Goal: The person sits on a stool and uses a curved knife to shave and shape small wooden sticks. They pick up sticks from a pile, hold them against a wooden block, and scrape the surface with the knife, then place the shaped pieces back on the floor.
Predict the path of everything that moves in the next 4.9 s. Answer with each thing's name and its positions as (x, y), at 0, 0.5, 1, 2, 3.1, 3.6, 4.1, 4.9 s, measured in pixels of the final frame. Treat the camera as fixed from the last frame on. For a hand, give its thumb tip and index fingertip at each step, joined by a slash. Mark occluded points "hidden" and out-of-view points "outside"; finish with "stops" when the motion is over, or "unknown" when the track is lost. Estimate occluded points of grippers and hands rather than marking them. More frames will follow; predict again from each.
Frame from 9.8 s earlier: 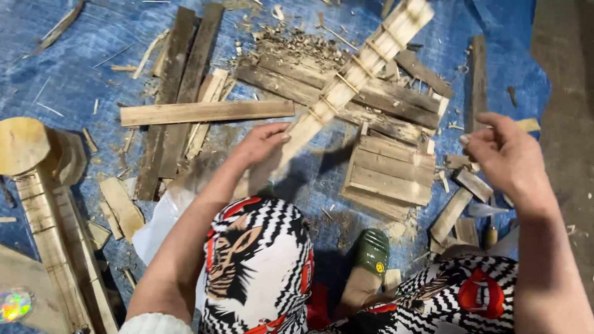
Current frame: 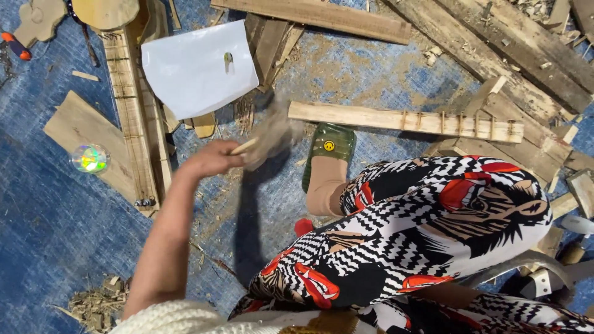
fretted wooden instrument neck: (405, 122) (405, 122) (405, 122) (405, 122) (379, 96) (352, 91) (375, 70) (352, 66)
small thin wooden stick: (244, 147) (270, 102) (344, 28) outside hidden hidden (362, 52) (586, 29)
long light wooden plank: (316, 14) (316, 14) (315, 5) outside outside stops
clear plastic bag: (271, 133) (280, 147) (280, 147) (280, 147) (280, 147) (280, 147) hidden hidden
curved knife with wooden handle: (515, 264) (515, 264) (515, 264) (515, 264) (515, 264) (515, 264) (515, 264) (501, 242)
left hand: (244, 160)/(242, 163) (270, 113)/(266, 107) (331, 33)/(332, 20) outside (339, 105)/(347, 83) (336, 102)/(337, 74) (361, 59)/(357, 49) (573, 19)/(576, 15)

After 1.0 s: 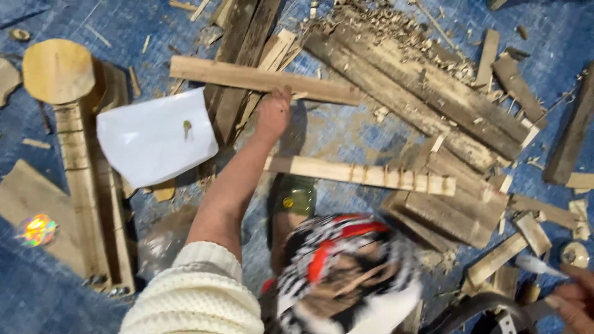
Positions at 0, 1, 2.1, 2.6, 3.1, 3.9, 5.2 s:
fretted wooden instrument neck: (360, 174) (360, 174) (333, 155) (312, 148) (337, 133) (325, 128) (325, 128)
small thin wooden stick: (296, 96) (285, 50) hidden hidden (314, 118) (482, 135) (373, 133)
long light wooden plank: (265, 81) (272, 58) (275, 54) stops
curved knife with wooden handle: (469, 311) (469, 311) (469, 311) (469, 311) (469, 311) (454, 293) (495, 306)
left hand: (284, 101)/(285, 90) (279, 69)/(272, 52) (294, 166)/(301, 145) (293, 160)/(293, 134) (312, 125)/(309, 115) (470, 129)/(473, 125) (377, 141)/(378, 146)
right hand: (551, 303)/(563, 266) (498, 260)/(494, 257) (513, 275)/(523, 235) (579, 333)/outside outside/(538, 333) (453, 278)/(459, 284) (535, 301)/(534, 300)

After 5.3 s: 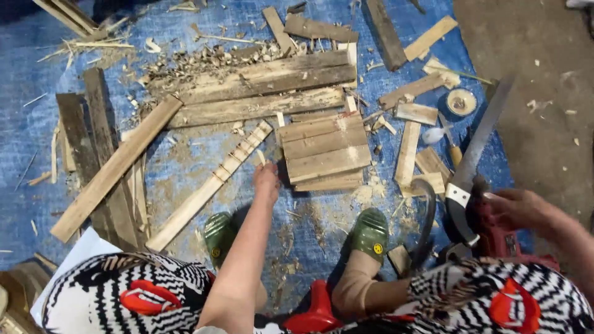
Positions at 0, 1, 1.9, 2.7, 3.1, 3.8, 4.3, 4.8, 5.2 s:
small thin wooden stick: (262, 158) (246, 184) (306, 171) (315, 162) (341, 180) (375, 202) (373, 197) (366, 193) (365, 201)
curved knife with wooden handle: (424, 234) (424, 234) hidden hidden hidden (405, 304) (419, 308) (408, 310) (410, 310)
slatted wooden panel block: (325, 147) (294, 173) (293, 183) stops
left hand: (268, 161)/(274, 163) (252, 187)/(251, 186) (303, 174)/(304, 174) (316, 167)/(316, 164) (342, 190)/(341, 181) (379, 210)/(377, 199) (359, 206)/(360, 186) (358, 197)/(350, 175) (363, 204)/(362, 188)
right hand: (478, 194)/(484, 194) (321, 157)/(335, 164) unknown

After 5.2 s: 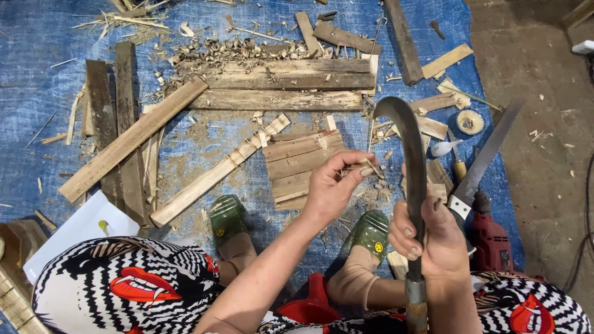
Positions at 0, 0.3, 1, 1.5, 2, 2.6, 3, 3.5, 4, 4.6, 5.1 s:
small thin wooden stick: (373, 168) (376, 179) (343, 165) (316, 171) (315, 175) (289, 167) (285, 168) (285, 170) (284, 163) (285, 162) (280, 166)
curved knife with wooden handle: (415, 223) (402, 225) (371, 226) (347, 232) (346, 234) (327, 224) (323, 221) (323, 224) (321, 216) (323, 215) (321, 221)
left hand: (371, 171)/(371, 157) (372, 181)/(379, 169) (342, 167)/(347, 161) (315, 172)/(317, 166) (313, 179)/(313, 172) (287, 170)/(290, 165) (285, 171)/(285, 166) (286, 170)/(285, 166) (285, 167)/(286, 163) (283, 166)/(284, 163) (276, 167)/(280, 162)
right hand: (431, 201)/(403, 169) (416, 204)/(387, 173) (371, 182)/(354, 163) (330, 171)/(320, 171) (324, 174)/(316, 171) (300, 168)/(293, 162) (294, 167)/(287, 167) (293, 166)/(292, 173) (295, 164)/(295, 174) (295, 163)/(292, 169) (291, 165)/(288, 168)

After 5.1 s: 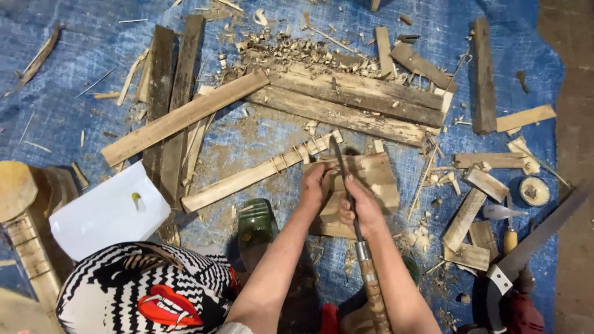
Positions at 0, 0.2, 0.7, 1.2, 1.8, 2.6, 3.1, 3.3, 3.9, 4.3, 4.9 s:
fretted wooden instrument neck: (261, 172) (261, 172) (261, 172) (261, 172) (261, 172) (261, 172) (261, 172) (275, 165) (282, 164) (280, 159) (280, 159)
small thin wooden stick: (333, 169) (337, 167) hidden hidden (311, 152) (383, 110) (356, 109) (326, 129) (318, 131) hidden hidden
curved knife with wooden handle: (359, 234) (361, 233) (392, 243) (405, 221) (393, 231) (393, 251) (412, 248) stops
slatted wooden panel block: (351, 186) (351, 186) (351, 186) (351, 163) (359, 161) (427, 117) (430, 124) stops
short dark wooden plank: (484, 76) (484, 76) (484, 76) (484, 76) (484, 76) (484, 76) (484, 76) (484, 76) (502, 64) (515, 79) (340, 178)
left hand: (329, 169)/(334, 165) (332, 168)/(337, 165) (343, 165)/(342, 162) (312, 157)/(306, 174) (331, 155)/(314, 162) (408, 115)/(384, 122) (372, 107)/(363, 110) (336, 125)/(332, 125) (329, 131)/(329, 131) (351, 137)/(350, 142) (328, 158)/(322, 172)
right hand: (350, 173)/(344, 175) (353, 173)/(347, 173) (403, 174)/(392, 187) (398, 213)/(414, 202) (398, 217)/(410, 208) (399, 223)/(412, 215) (488, 148)/(498, 143) (499, 127)/(513, 125) (488, 118)/(505, 125) (514, 127)/(501, 128) (394, 227)/(404, 194)

